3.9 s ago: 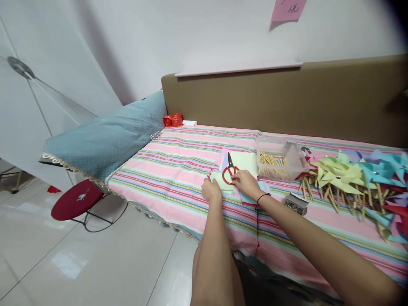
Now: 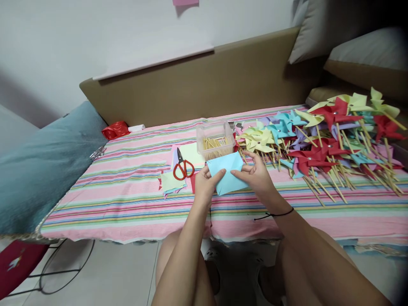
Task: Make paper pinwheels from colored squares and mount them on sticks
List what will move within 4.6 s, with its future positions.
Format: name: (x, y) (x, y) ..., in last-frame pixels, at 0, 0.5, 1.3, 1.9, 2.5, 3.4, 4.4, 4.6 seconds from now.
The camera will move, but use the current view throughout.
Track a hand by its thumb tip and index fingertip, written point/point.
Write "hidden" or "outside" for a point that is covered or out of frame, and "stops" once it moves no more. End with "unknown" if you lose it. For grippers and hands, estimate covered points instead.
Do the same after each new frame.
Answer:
light blue pinwheel paper: (228, 173) (230, 189) (230, 188) (231, 188) (229, 179) (230, 179) (229, 180) (229, 182)
left hand: (227, 169)/(221, 164) (225, 177)/(220, 171) (228, 182)/(223, 177) (230, 183)/(224, 177) (227, 177)/(211, 170) stops
right hand: (231, 170)/(241, 153) (230, 187)/(231, 163) (231, 183)/(233, 160) (232, 184)/(233, 162) (232, 172)/(237, 157) (231, 172)/(241, 152) (229, 178)/(237, 156) (229, 179)/(235, 157)

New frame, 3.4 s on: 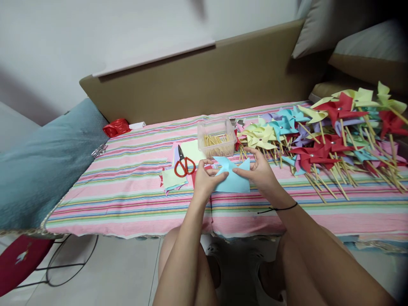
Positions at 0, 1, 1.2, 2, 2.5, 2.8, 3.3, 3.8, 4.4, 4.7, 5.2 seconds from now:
light blue pinwheel paper: (231, 175) (230, 177) (230, 179) (215, 161) (224, 159) (227, 159) (228, 159) (227, 160) (231, 176) (232, 176) (230, 163)
left hand: (230, 172)/(213, 165) (229, 172)/(212, 164) (230, 175)/(213, 163) (213, 161)/(196, 162) (222, 162)/(203, 163) (224, 163)/(204, 163) (226, 163)/(205, 163) (224, 162)/(204, 163) (231, 177)/(213, 163) unknown
right hand: (232, 168)/(243, 149) (231, 174)/(239, 153) (230, 175)/(237, 154) (223, 172)/(223, 170) (225, 166)/(229, 166) (229, 164)/(245, 158) (230, 163)/(249, 155) (228, 164)/(247, 154) (232, 176)/(236, 151) (232, 176)/(236, 152) (232, 164)/(248, 149)

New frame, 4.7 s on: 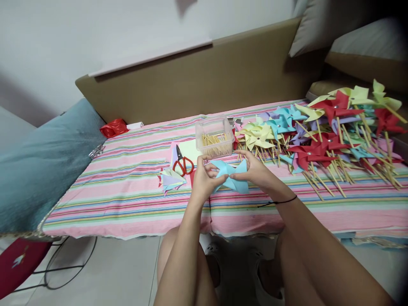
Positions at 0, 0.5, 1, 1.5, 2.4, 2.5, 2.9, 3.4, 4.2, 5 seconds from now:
light blue pinwheel paper: (229, 176) (228, 163) (215, 164) (214, 163) (219, 162) (219, 162) (224, 163) (225, 163) (229, 174) (219, 172)
right hand: (230, 175)/(234, 152) (230, 163)/(246, 148) (235, 160)/(237, 147) (222, 173)/(222, 171) (223, 167)/(226, 167) (223, 167)/(231, 164) (226, 164)/(243, 151) (227, 165)/(240, 150) (231, 176)/(236, 155) (234, 165)/(236, 152)

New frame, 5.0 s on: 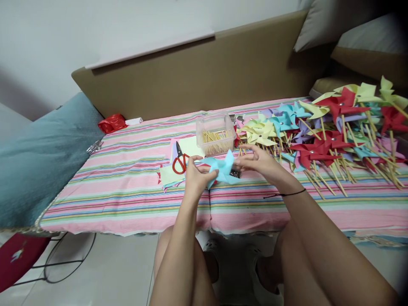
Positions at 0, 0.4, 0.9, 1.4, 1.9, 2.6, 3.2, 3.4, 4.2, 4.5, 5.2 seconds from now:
light blue pinwheel paper: (220, 169) (204, 165) (200, 165) (183, 161) (189, 161) (198, 160) (219, 163) (222, 165) (224, 165) (228, 165) (230, 168)
left hand: (219, 171)/(202, 159) (202, 164)/(184, 158) (198, 164)/(180, 159) (182, 162)/(165, 161) (188, 161)/(171, 159) (197, 160)/(179, 157) (217, 165)/(199, 159) (223, 166)/(204, 160) (226, 167)/(206, 160) (228, 168)/(207, 160) (229, 170)/(211, 158)
right hand: (236, 162)/(237, 149) (234, 170)/(232, 174) (233, 172)/(232, 176) (232, 171)/(232, 176) (249, 169)/(249, 173) (255, 183)/(253, 184) (234, 170)/(235, 169) (229, 168)/(229, 168) (229, 168)/(230, 168) (230, 168)/(237, 150) (230, 169)/(240, 143)

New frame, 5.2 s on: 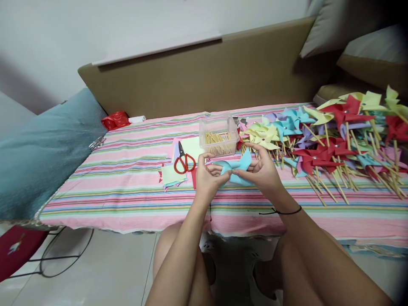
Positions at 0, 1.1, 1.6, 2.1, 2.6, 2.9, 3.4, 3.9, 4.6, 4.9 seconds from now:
light blue pinwheel paper: (233, 170) (195, 158) (174, 160) (172, 161) (202, 174) (248, 260) outside outside outside outside
wooden stick: hidden hidden hidden hidden (233, 155) (267, 239) outside outside outside outside
left hand: (232, 172)/(214, 159) (197, 156)/(186, 155) (172, 158)/(167, 155) (169, 157)/(164, 156) (199, 168)/(186, 152) (245, 249)/(211, 198) outside/(215, 279) outside/(221, 276) outside/(220, 249) outside/(216, 248)
right hand: (234, 171)/(244, 145) (231, 143)/(234, 137) (209, 133)/(211, 131) unknown

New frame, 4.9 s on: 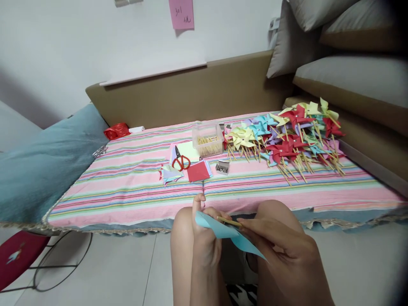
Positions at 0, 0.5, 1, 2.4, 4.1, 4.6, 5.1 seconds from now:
light blue pinwheel paper: (227, 233) (223, 238) (212, 247) (220, 175) hidden (261, 119) (261, 119)
wooden stick: (234, 224) (229, 229) (224, 238) (237, 199) hidden hidden hidden
left hand: (222, 217)/(203, 201) (211, 214)/(201, 210) (194, 223)/(194, 206) (223, 173)/(200, 171) (201, 152)/(196, 154) (190, 155)/(184, 155) (173, 156)/(174, 158)
right hand: (245, 233)/(235, 226) (241, 241)/(229, 226) (239, 248)/(224, 238) (246, 215)/(244, 207) unknown

